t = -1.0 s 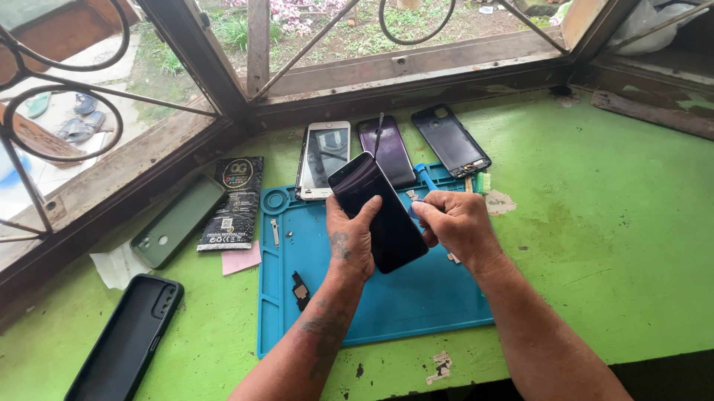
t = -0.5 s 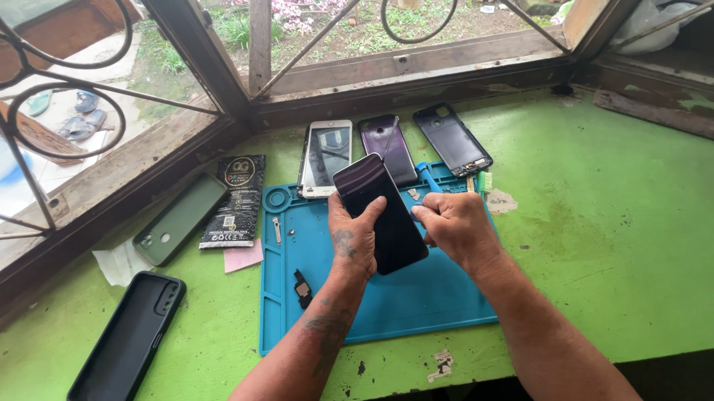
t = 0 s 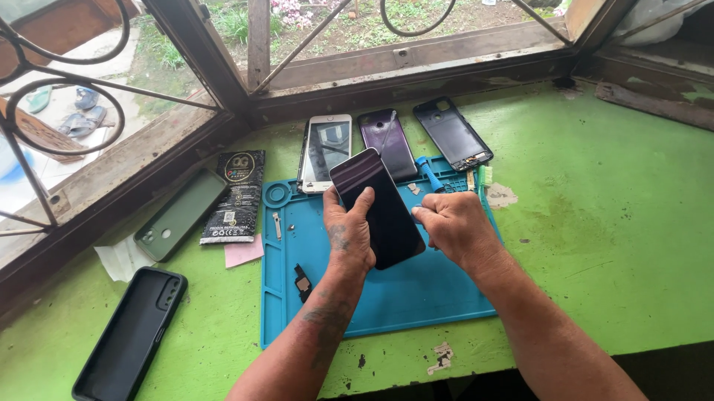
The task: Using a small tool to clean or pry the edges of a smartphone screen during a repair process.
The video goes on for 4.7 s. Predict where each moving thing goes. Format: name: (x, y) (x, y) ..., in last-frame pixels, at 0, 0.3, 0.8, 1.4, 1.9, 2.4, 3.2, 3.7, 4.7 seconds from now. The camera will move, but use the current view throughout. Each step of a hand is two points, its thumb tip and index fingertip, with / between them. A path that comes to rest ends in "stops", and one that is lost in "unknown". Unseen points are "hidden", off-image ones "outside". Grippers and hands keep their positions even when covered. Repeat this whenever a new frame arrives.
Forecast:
black smartphone: (377, 208) (375, 207) (378, 211) (391, 215) (372, 209) (369, 211) (371, 209) (370, 209) (365, 208)
small blue pry pick: hidden hidden (401, 220) (389, 142) (408, 164) (405, 213) hidden hidden hidden
left hand: (369, 187)/(352, 182) (362, 184)/(347, 181) (392, 186)/(336, 180) (407, 197)/(348, 177) (389, 186)/(336, 175) (380, 187)/(325, 179) (385, 188)/(323, 177) (388, 191)/(324, 175) (377, 183)/(323, 176)
right hand: (421, 210)/(424, 232) (419, 213)/(418, 233) (410, 215)/(413, 238) (391, 131)/(385, 137) (408, 154)/(408, 167) (407, 205)/(409, 219) (413, 229)/(427, 252) (413, 238)/(422, 262) (415, 254)/(428, 277)

